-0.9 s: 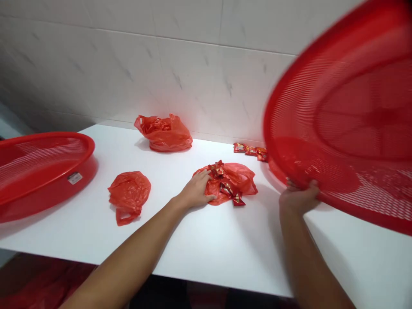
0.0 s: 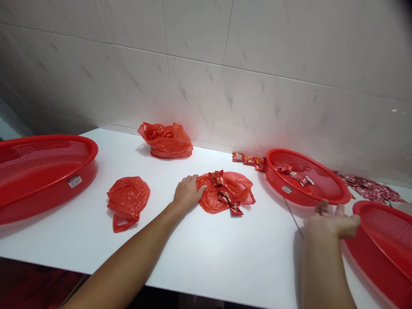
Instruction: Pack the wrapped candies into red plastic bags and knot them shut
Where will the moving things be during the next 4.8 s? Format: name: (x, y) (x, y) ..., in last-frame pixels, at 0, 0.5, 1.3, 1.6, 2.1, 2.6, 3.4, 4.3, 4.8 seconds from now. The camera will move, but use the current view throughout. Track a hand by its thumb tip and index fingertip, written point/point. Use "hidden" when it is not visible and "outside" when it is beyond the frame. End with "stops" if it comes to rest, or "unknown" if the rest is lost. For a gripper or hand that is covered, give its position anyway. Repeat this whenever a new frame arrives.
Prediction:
red plastic bag: (225, 191) (223, 190) (227, 188) (229, 189) (228, 189) (236, 180) (239, 201) (239, 198) (242, 178)
bunch of wrapped candies: (221, 186) (221, 186) (221, 186) (221, 186) (222, 187) (225, 179) hidden hidden hidden
red wrapped candy: (236, 209) (236, 209) (227, 227) (258, 257) hidden hidden hidden hidden hidden
left hand: (204, 185)/(199, 182) (198, 176)/(198, 174) (198, 173)/(196, 170) (201, 175)/(200, 172) (202, 176)/(197, 168) (212, 150)/(203, 137) (248, 159)/(253, 157) (252, 147)/(253, 160) (251, 152)/(251, 166)
right hand: (357, 210)/(346, 211) (250, 187)/(250, 198) (230, 244)/(220, 229) (270, 269)/(241, 250) (260, 190)/(272, 187) (276, 166)/(275, 176) (235, 157)/(243, 179) (253, 165)/(238, 160) (245, 158)/(234, 153)

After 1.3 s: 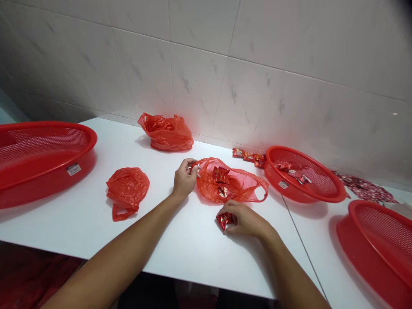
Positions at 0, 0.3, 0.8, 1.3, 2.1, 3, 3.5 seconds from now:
red plastic bag: (227, 183) (228, 184) (228, 183) (237, 174) (240, 194) (240, 191) (243, 172)
bunch of wrapped candies: (222, 181) (222, 181) (222, 181) (226, 173) hidden hidden hidden
red wrapped candy: (225, 221) (254, 249) hidden hidden hidden hidden hidden
left hand: (198, 167)/(196, 164) (201, 169)/(200, 166) (202, 169)/(198, 161) (214, 143)/(206, 129) (251, 153)/(256, 152) (256, 141)/(255, 154) (255, 147)/(253, 161)
right hand: (227, 237)/(217, 222) (266, 260)/(238, 242) (259, 186)/(271, 184) (278, 162)/(276, 172) (238, 151)/(244, 173) (255, 160)/(241, 154) (247, 153)/(236, 147)

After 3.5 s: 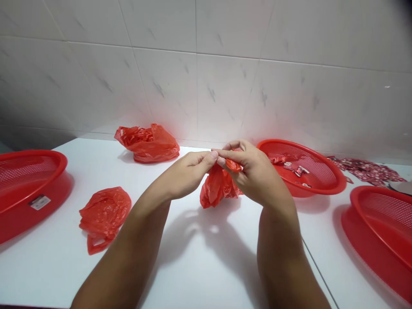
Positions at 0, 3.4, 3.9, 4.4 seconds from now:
red plastic bag: (105, 215) (202, 194) (205, 195) (224, 168)
left hand: (224, 155)/(229, 170) (209, 219)/(210, 198) (209, 214)/(220, 200) (191, 183)/(190, 176)
right hand: (221, 161)/(207, 157) (332, 156)/(313, 152) (217, 196)/(221, 195) (253, 176)/(257, 182)

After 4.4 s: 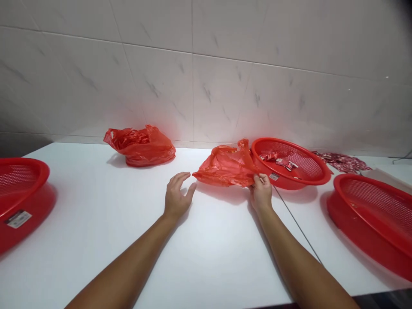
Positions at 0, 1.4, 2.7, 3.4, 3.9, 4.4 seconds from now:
red plastic bag: (227, 167) (219, 182) (221, 184) (216, 190) (219, 204) (214, 203)
left hand: (194, 184)/(192, 176) (198, 203)/(206, 194) (216, 203)/(217, 201) (210, 206)/(198, 205) (212, 220)/(213, 185) (210, 219)/(207, 191)
right hand: (254, 173)/(256, 178) (214, 207)/(207, 206) unknown

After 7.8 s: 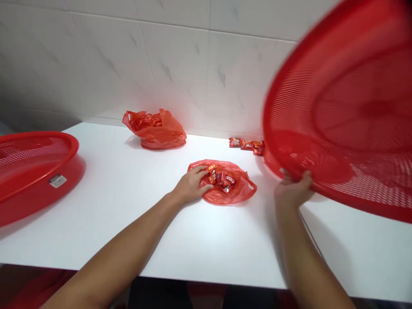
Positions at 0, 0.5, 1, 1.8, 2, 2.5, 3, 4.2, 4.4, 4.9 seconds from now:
red plastic bag: (223, 183) (223, 183) (222, 182) (243, 176) (252, 207) (247, 197) (244, 196) (231, 203) (224, 201) (223, 207)
red plastic colander basket: (351, 116) (392, 222) stops
bunch of wrapped candies: (221, 179) (221, 179) (221, 179) (245, 199) hidden hidden hidden hidden hidden hidden
left hand: (211, 186)/(210, 173) (196, 168)/(194, 169) (191, 171)/(189, 167) (204, 110)/(201, 110) (264, 143)/(263, 140) (249, 156)/(245, 148) (247, 156)/(245, 154) (240, 168)/(243, 169) (233, 170)/(229, 171) (224, 175)/(216, 178)
right hand: (304, 172)/(311, 167) (358, 184)/(339, 176) (260, 173)/(269, 181) (288, 128)/(290, 118) (230, 177)/(230, 157) (251, 138)/(244, 167) (248, 142)/(247, 168) (241, 171)/(229, 181) (240, 174)/(223, 170) (220, 175)/(202, 164)

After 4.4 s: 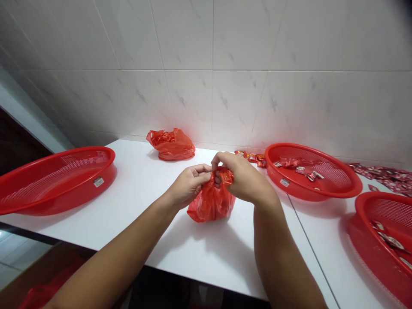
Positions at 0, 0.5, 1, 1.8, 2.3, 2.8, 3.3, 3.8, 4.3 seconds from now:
red plastic bag: (211, 200) (210, 205) (210, 195) (203, 242) hidden hidden hidden hidden hidden
red plastic bag stuffed with bags: (172, 144) (172, 144) (172, 144) (172, 144) (172, 144) (172, 144) (174, 142) (196, 161) (208, 165)
left hand: (218, 175)/(217, 176) (212, 179)/(209, 182) (189, 181)/(191, 185) (200, 242)/(205, 236) unknown
right hand: (227, 180)/(212, 176) (208, 179)/(197, 171) (245, 167)/(245, 181) (198, 211)/(200, 221) (273, 179)/(259, 173) (272, 182)/(258, 177) (273, 184)/(259, 176) (233, 175)/(221, 173) (223, 164)/(218, 162)

